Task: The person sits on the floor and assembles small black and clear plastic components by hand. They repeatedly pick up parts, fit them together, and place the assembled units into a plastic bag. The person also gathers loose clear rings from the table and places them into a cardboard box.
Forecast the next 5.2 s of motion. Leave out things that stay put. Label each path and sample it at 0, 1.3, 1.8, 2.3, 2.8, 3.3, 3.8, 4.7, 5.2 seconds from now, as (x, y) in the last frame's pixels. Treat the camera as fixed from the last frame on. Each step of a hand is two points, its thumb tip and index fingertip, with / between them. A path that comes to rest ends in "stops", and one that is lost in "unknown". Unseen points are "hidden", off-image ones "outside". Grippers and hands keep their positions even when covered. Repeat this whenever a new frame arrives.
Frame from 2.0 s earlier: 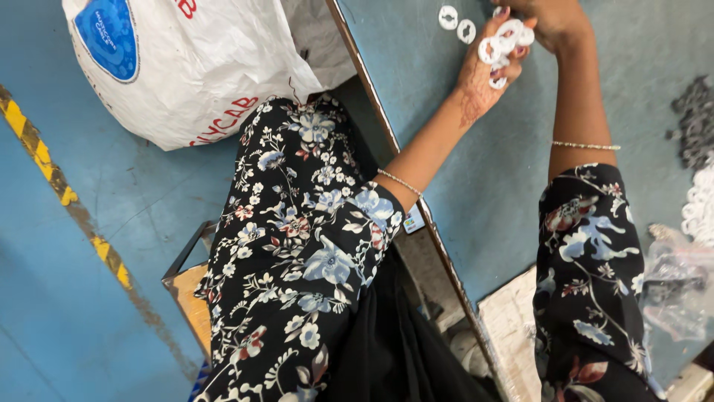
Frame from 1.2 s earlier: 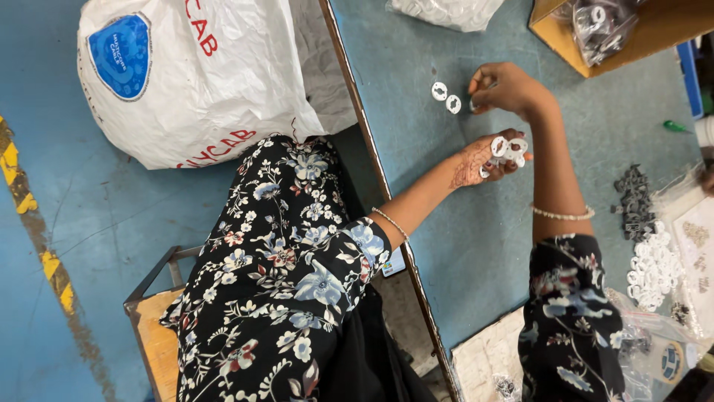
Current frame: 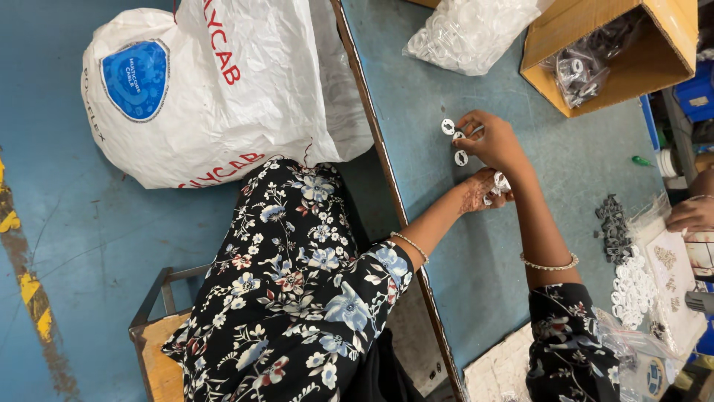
handful of white plastic rings: (499, 185) (496, 194) (494, 197) (501, 180) (506, 187) (515, 201) (574, 255) (666, 339) hidden
white plastic ring: (447, 126) (458, 154) (468, 146) (540, 143) hidden hidden hidden hidden hidden
white plastic ring: (459, 137) (469, 152) (479, 150) hidden hidden hidden hidden hidden hidden
left hand: (518, 167)/(516, 178) (517, 170)/(517, 179) (516, 170)/(518, 175) (512, 161)/(521, 166) (503, 172)/(518, 162) (516, 184)/(527, 183) (611, 236)/(600, 199) (503, 237)/(509, 222) (514, 235)/(516, 227)
right hand: (458, 143)/(464, 129) (458, 163)/(466, 152) (465, 153)/(469, 136) (532, 149)/(533, 141) (528, 189)/(536, 182) (549, 209)/(546, 189) (563, 227)/(563, 200) (692, 347)/(690, 334) (659, 272)/(664, 270)

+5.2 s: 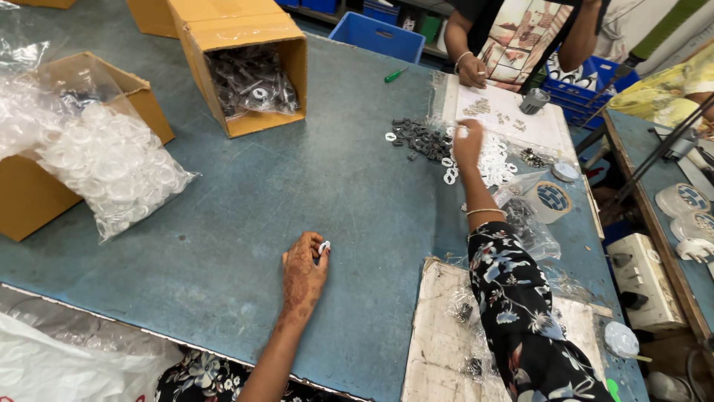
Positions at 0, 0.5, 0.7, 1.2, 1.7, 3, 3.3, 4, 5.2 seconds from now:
white plastic ring: (324, 247) (323, 245) (323, 245) (315, 242) (311, 239) hidden hidden hidden hidden
white plastic ring: (390, 136) (376, 159) (370, 169) (352, 198) (339, 218) hidden hidden hidden hidden
small clear packets of black parts: (254, 83) (254, 83) (254, 83) (254, 83) (254, 83) (254, 83) (256, 86) (259, 96) (280, 133)
left hand: (328, 248)/(323, 242) (328, 245)/(323, 240) (328, 243)/(322, 239) (319, 238)/(315, 238) (308, 237)/(304, 238) (339, 234)/(340, 248) (354, 241)/(353, 258) (347, 220)/(348, 243) (361, 221)/(367, 242)
right hand: (454, 123)/(456, 118) (383, 134)/(380, 131) (373, 143)/(367, 136) (356, 205)/(348, 196) (340, 216)/(339, 215) (290, 107)/(286, 91) unknown

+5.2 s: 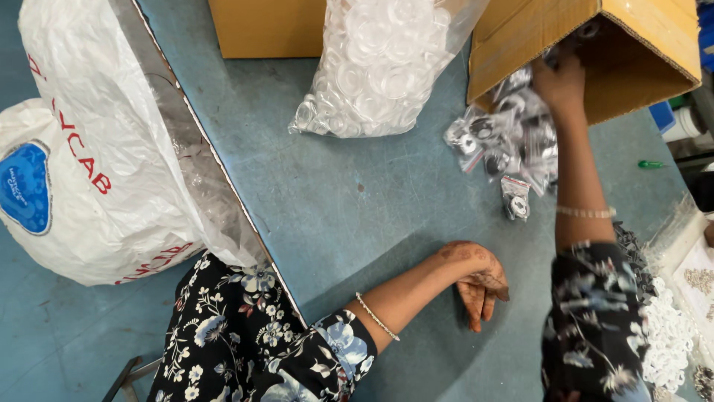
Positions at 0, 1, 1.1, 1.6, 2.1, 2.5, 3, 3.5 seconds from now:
small clear packets of black parts: (508, 140) (495, 154) (495, 153) (490, 146) (503, 149) (504, 167) (489, 169) (489, 169)
open cardboard box: (582, 50) (582, 50) (582, 50) (582, 50) (582, 50) (582, 50) (596, 39) (642, 34)
left hand: (506, 303)/(485, 317) (498, 303)/(480, 322) (504, 296)/(483, 313) (504, 298)/(484, 315) (506, 298)/(486, 313) (511, 298)/(492, 312) (507, 283)/(491, 298) (513, 272)/(496, 279)
right hand: (535, 58)/(546, 46) (549, 9)/(558, 12) (542, 12)/(550, 14) (549, 5)/(554, 9) (547, 28)/(550, 29) (545, 119)/(555, 96) (669, 55)/(674, 34) (673, 119)/(676, 92)

